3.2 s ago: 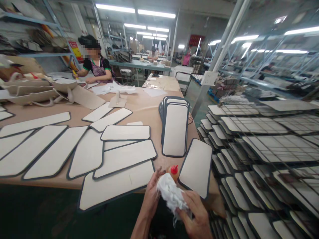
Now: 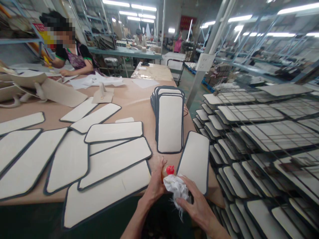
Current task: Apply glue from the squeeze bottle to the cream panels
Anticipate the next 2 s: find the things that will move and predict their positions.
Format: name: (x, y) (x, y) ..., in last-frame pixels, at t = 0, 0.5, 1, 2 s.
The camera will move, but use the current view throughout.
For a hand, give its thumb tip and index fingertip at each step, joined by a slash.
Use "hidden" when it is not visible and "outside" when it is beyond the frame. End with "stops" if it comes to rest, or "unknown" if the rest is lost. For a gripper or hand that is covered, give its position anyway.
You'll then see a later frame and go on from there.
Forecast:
white cleaning rag: (176, 189) (248, 209) (212, 232) outside
right hand: (180, 199)/(179, 178) (246, 227)/(237, 199) outside/(220, 218) unknown

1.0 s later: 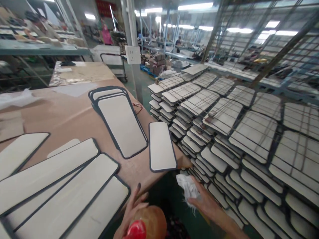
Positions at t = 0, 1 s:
white cleaning rag: (188, 189) outside
right hand: (190, 195)/(191, 175) outside

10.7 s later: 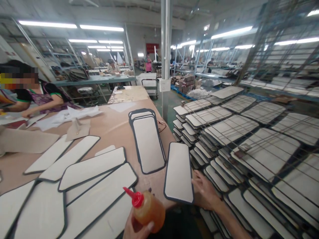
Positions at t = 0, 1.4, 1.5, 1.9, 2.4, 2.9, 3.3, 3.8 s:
glue squeeze bottle with red nozzle: (148, 210) hidden hidden hidden hidden (225, 188) (221, 181) (212, 179)
left hand: (151, 220)/(144, 199) (176, 207)/(181, 197) (177, 207)/(183, 197) (184, 202)/(195, 191) (198, 219)/(206, 172) (229, 201)/(207, 164) (215, 183)/(210, 165) (207, 186)/(204, 166)

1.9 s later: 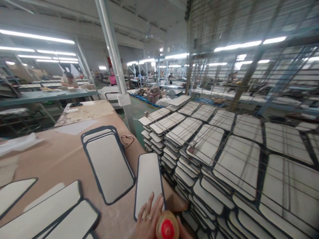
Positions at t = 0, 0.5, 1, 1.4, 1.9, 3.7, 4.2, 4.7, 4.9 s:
glue squeeze bottle with red nozzle: hidden hidden (179, 186) (176, 181) (168, 183) hidden hidden hidden (188, 161)
cream panel with dark border: (149, 185) (149, 185) (149, 185) (149, 185) (149, 185) (153, 169) (154, 163) (132, 190) (105, 204)
left hand: (155, 216)/(163, 199) (158, 231)/(162, 177) (180, 198)/(164, 169) (168, 186)/(165, 169) (164, 191)/(161, 172) (148, 171)/(139, 161) (147, 169)/(143, 160) (117, 189)/(106, 178) (83, 195)/(67, 179)

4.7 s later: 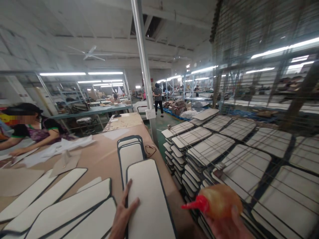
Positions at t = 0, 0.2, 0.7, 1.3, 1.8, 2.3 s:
glue squeeze bottle with red nozzle: hidden (209, 186) (184, 169) (200, 168) (206, 171) (190, 191)
cream panel with dark border: (149, 202) (123, 209) (108, 213) (120, 215) (130, 213) (128, 220)
left hand: (136, 196)/(129, 183) (112, 192)/(104, 175) (92, 207)/(106, 187) (96, 213)/(110, 191) (106, 213)/(119, 188) (109, 216)/(116, 200)

